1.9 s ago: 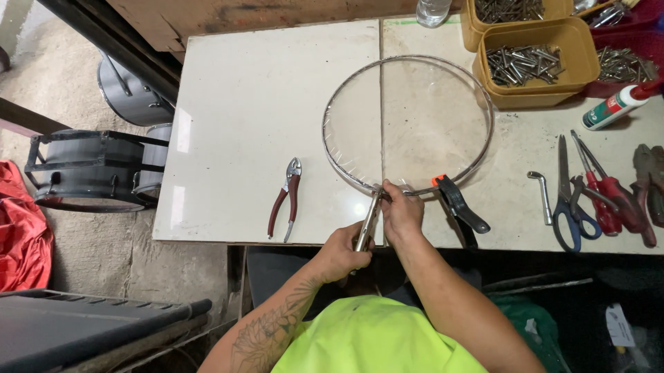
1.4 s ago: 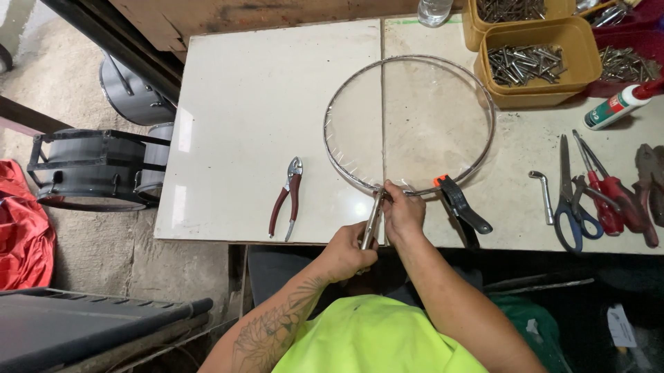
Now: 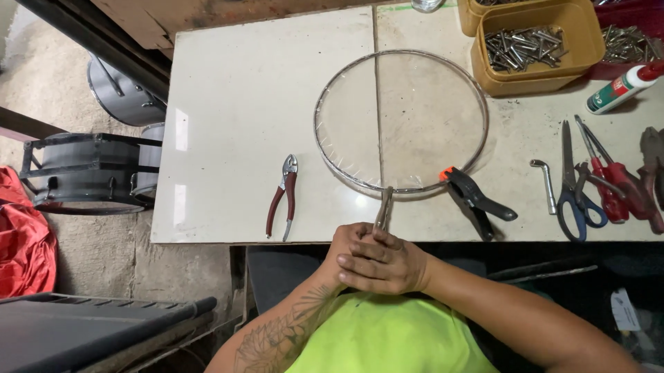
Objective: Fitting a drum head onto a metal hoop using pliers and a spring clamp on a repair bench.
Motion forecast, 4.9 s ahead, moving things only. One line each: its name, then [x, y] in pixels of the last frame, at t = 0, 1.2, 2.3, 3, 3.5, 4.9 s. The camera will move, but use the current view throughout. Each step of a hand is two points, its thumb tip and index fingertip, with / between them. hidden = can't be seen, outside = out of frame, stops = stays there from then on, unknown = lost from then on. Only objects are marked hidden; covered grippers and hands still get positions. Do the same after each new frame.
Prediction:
silver locking pliers: [382, 223] [378, 225] [381, 224] [389, 236] stops
red-handled slip-joint pliers: [284, 192] [284, 192] [305, 208] [345, 215] stops
black spring clamp with orange tips: [472, 200] [457, 212] [466, 213] [471, 218] [473, 223] [472, 226]
left hand: [376, 227]/[378, 238] [345, 173]/[355, 185] [317, 225]/[315, 222] [332, 247]/[348, 222] [328, 239]/[343, 224] [333, 237]/[344, 227]
right hand: [365, 280]/[337, 283] [350, 275]/[357, 280] [351, 265]/[367, 270] [365, 276]/[395, 287] [360, 285]/[395, 292] [351, 281]/[386, 290]

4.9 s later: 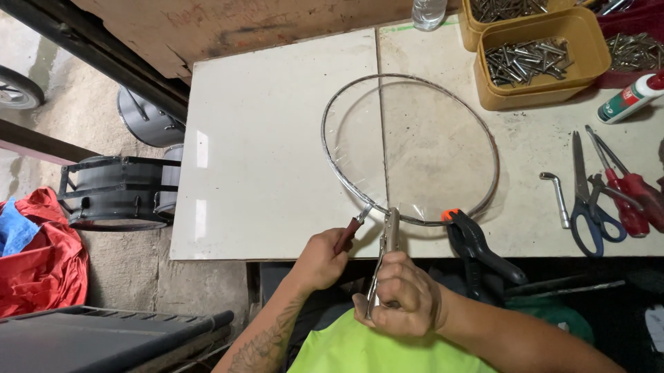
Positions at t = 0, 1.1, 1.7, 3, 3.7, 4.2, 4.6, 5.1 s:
metal hoop with clear drum head: [410, 148] [412, 147] [418, 152] [422, 161] [422, 160] [424, 159] [425, 161] [418, 157]
silver locking pliers: [387, 254] [387, 255] [382, 252] [378, 257] [379, 258] [381, 257] [385, 260] [371, 251]
red-handled slip-joint pliers: [351, 230] [358, 228] [356, 233] [356, 244] [351, 238] [355, 238] [340, 230] [315, 228]
black spring clamp with orange tips: [473, 245] [472, 251] [468, 255] [458, 264] [461, 261] [463, 260] [469, 260] [451, 255]
left hand: [340, 253]/[351, 243] [345, 249]/[362, 227] [346, 254]/[353, 249] [348, 267]/[346, 272] [343, 261]/[338, 266] [349, 262]/[346, 268] [333, 254]/[334, 254] [313, 246]/[304, 247]
right hand: [353, 300]/[387, 309] [349, 302]/[381, 312] [345, 294]/[379, 304] [343, 296]/[360, 306] [344, 299]/[360, 306] [346, 295]/[363, 304] [352, 304]/[370, 310] [336, 282]/[345, 289]

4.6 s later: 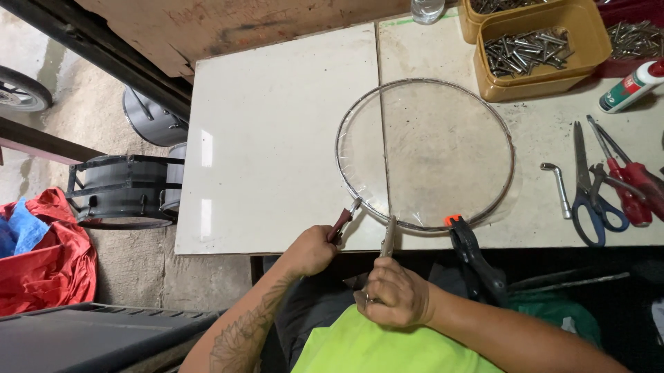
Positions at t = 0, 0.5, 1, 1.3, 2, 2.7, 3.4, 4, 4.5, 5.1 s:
metal hoop with clear drum head: [424, 153] [417, 150] [407, 142] [403, 143] [416, 138] [416, 127] [416, 123] [416, 127] [415, 128] [404, 137]
silver locking pliers: [386, 253] [371, 244] [360, 231] [362, 234] [349, 236] [343, 235] [375, 245] [381, 242] stops
red-handled slip-joint pliers: [341, 225] [317, 223] [300, 197] stops
black spring clamp with orange tips: [469, 252] [451, 247] [439, 237] [439, 236] [453, 229] [450, 225] [448, 225] [449, 224] [449, 222] [440, 228]
left hand: [335, 249]/[336, 249] [315, 241]/[306, 242] [346, 230]/[349, 236] [360, 229]/[359, 249] [349, 234]/[353, 249] [337, 235]/[346, 246] [381, 272]/[389, 256] [386, 262]/[392, 256] [388, 258]/[389, 259] [389, 254]/[385, 258]
right hand: [354, 296]/[371, 302] [337, 275]/[346, 282] [326, 276]/[328, 277] [334, 293]/[316, 285] [398, 211]/[402, 210] [400, 202]/[404, 207] [399, 196]/[401, 204] [399, 196]/[402, 206] [400, 196]/[403, 205] [391, 268]/[399, 242]

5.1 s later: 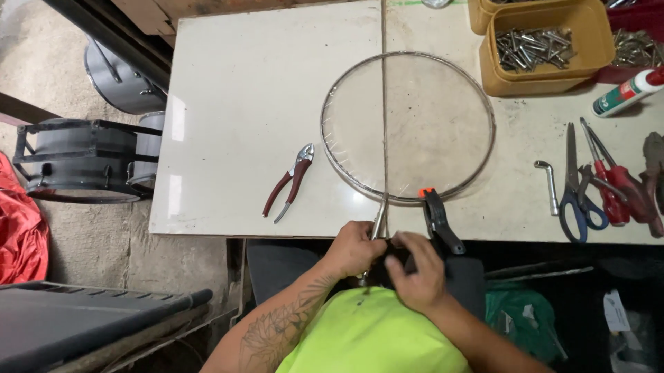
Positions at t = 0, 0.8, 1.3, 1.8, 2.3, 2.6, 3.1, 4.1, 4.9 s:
metal hoop with clear drum head: [408, 126] [413, 128] [416, 130] [418, 134] [419, 131] [417, 132] [418, 133] [425, 133] [426, 132]
silver locking pliers: [377, 232] [382, 228] [388, 234] [389, 238] [396, 232] [395, 231] [401, 233] [399, 232] [395, 228]
red-handled slip-joint pliers: [293, 179] [293, 179] [296, 180] [305, 196] [347, 214] [350, 213] [351, 210] [358, 209] [360, 210]
black spring clamp with orange tips: [439, 221] [447, 223] [447, 223] [453, 227] [463, 223] [464, 225] [471, 229] [467, 232] [463, 232]
left hand: [384, 245]/[380, 248] [393, 220]/[385, 235] [306, 201]/[275, 179] [314, 212]/[308, 219] [336, 245]/[353, 224] [343, 235]/[358, 218] [342, 232]/[355, 226] [346, 235]/[361, 224] [347, 238]/[362, 227]
right hand: [387, 259]/[397, 233] [357, 291]/[334, 293] [360, 282]/[358, 291] [365, 278]/[364, 293] [366, 265]/[372, 286] [366, 262]/[369, 281] [360, 269]/[372, 287] [360, 263]/[375, 280] [359, 262]/[374, 281]

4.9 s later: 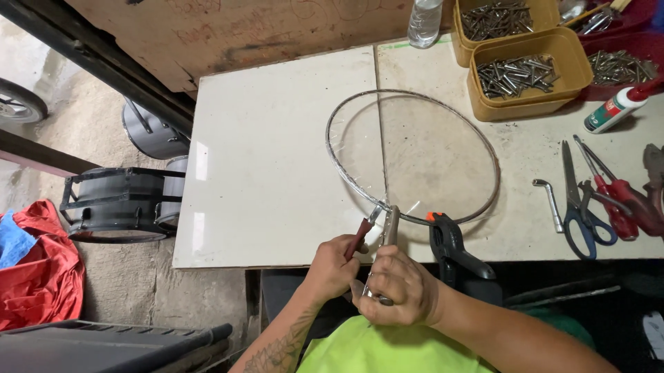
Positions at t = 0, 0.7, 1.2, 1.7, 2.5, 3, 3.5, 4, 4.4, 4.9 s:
silver locking pliers: [386, 247] [384, 246] [383, 252] [376, 256] [376, 255] [376, 253] [373, 252] [373, 252] [372, 253] [364, 246]
red-handled slip-joint pliers: [361, 233] [361, 235] [348, 234] [344, 237] [349, 239] [352, 238] [357, 241] [358, 241] [316, 223] [308, 211]
black spring clamp with orange tips: [451, 248] [448, 251] [443, 252] [432, 255] stops
left hand: [351, 260]/[366, 249] [350, 262]/[349, 263] [339, 264]/[347, 262] [337, 259]/[327, 263] [339, 262]/[333, 267] [346, 262]/[337, 268] [344, 268]/[342, 272] [350, 266]/[345, 270] [310, 248]/[306, 245] [355, 259]/[362, 260]
right hand: [354, 279]/[368, 297] [352, 279]/[364, 296] [353, 284]/[360, 300] [348, 294]/[353, 302] [350, 292]/[352, 299] [346, 287]/[353, 298] [349, 282]/[350, 296] [347, 286]/[349, 295] [340, 288]/[339, 295] [347, 277]/[310, 285]

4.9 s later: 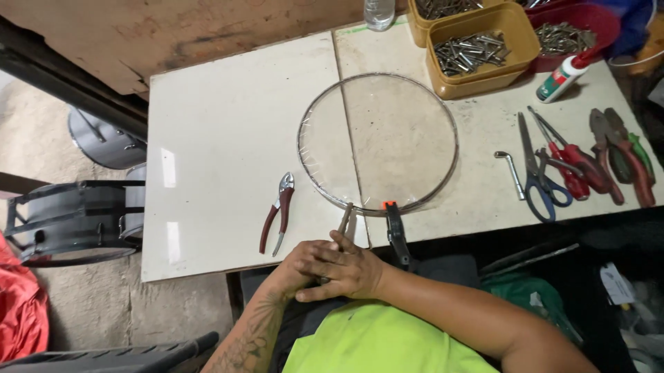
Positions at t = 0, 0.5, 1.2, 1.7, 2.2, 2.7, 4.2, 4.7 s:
metal hoop with clear drum head: [378, 142] [365, 132] [365, 132] [362, 130] [361, 135] [365, 140] [381, 133] [379, 132]
silver locking pliers: [340, 236] [304, 223] [282, 212] [257, 205] [251, 209] stops
black spring clamp with orange tips: [396, 234] [396, 234] [396, 234] [343, 224] [324, 233] [343, 238] [364, 229] [368, 227]
left hand: [334, 250]/[341, 250] [302, 226]/[308, 234] [276, 215]/[268, 217] [258, 212]/[251, 206] [329, 218]/[365, 236] [362, 249]/[367, 250] [382, 268]/[385, 254] [391, 261]/[391, 253]
right hand: [325, 269]/[288, 281] [374, 269]/[374, 255] [409, 207]/[410, 202] [403, 187]/[406, 184] [386, 204]/[401, 186] [380, 205]/[398, 198] [380, 199]/[402, 196] [383, 193]/[401, 195]

